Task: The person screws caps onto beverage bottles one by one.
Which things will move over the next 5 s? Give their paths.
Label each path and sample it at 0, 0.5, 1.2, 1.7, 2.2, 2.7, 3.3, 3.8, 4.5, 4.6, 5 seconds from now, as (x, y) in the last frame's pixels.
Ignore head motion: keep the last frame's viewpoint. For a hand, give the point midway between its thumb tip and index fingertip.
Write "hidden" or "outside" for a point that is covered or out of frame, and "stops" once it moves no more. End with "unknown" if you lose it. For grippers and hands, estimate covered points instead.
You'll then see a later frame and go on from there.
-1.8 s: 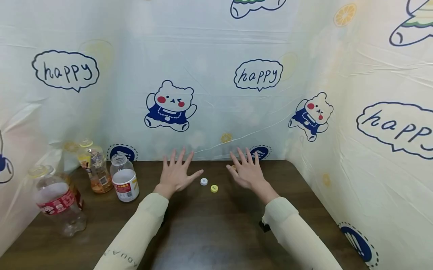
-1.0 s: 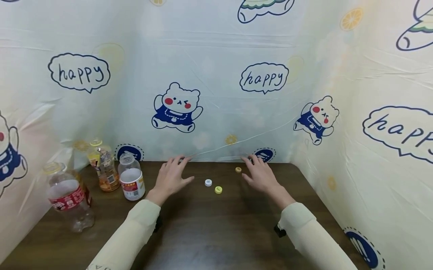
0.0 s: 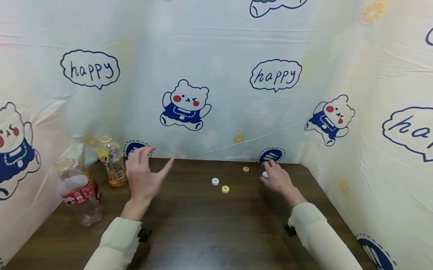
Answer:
small clear bottle with white and red label: (140, 174) (140, 174) (142, 173) (150, 173) (167, 173) (174, 175) (191, 177) (199, 179) (210, 181) (210, 181) (214, 182)
white bottle cap: (265, 175) (265, 175) (265, 175) (266, 174) (258, 169) (250, 166) (247, 167) (241, 168) (232, 163) (229, 161) (222, 163)
left hand: (157, 155) (134, 153) (134, 161) (143, 160) (162, 160) (171, 163) (189, 165) (198, 167) (209, 170) (210, 170) (215, 173)
right hand: (255, 173) (257, 169) (256, 176) (257, 175) (248, 170) (242, 166) (238, 169) (232, 169) (222, 164) (219, 163) (212, 165)

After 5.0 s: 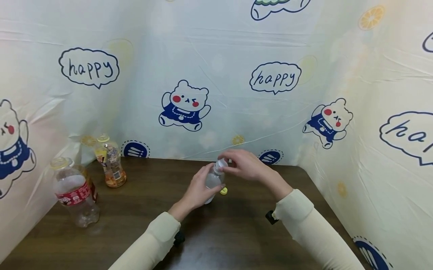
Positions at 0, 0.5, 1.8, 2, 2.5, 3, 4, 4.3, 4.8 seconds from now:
right hand: (211, 166) (214, 169) (218, 171) (220, 169) (215, 170) (219, 170) (220, 171) (215, 168) (218, 173)

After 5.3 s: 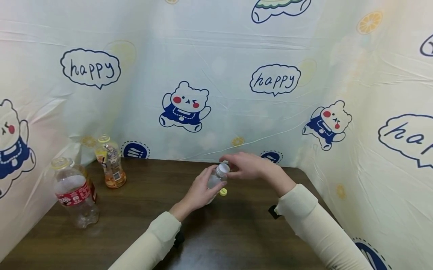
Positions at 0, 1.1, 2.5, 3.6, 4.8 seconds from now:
small clear bottle with white and red label: (214, 184) (214, 183) (190, 158) (182, 155) (182, 155)
white bottle cap: (223, 169) (224, 171) (189, 141) (183, 138) (183, 138)
left hand: (217, 175) (218, 175) (184, 145) (167, 138) (100, 143)
right hand: (215, 170) (217, 171) (220, 190) (214, 191) (216, 194)

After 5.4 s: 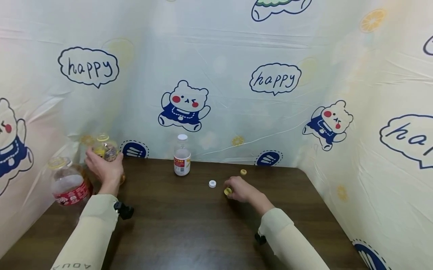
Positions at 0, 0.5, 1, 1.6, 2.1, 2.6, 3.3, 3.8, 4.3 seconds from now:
clear bottle with yellow and orange label: (110, 158) (131, 159) (140, 161) (153, 162) (161, 164) (167, 165) (181, 168) (192, 173) (198, 177)
yellow bottle cap: (228, 192) (229, 182) (229, 181) (229, 180) (226, 177) (225, 176) (224, 167) (222, 163) (215, 156)
left hand: (99, 149) (123, 147) (133, 150) (146, 151) (156, 155) (163, 156) (179, 158) (191, 164) (197, 171)
right hand: (220, 193) (219, 183) (222, 184) (220, 182) (215, 177) (217, 178) (213, 169) (213, 164) (207, 158)

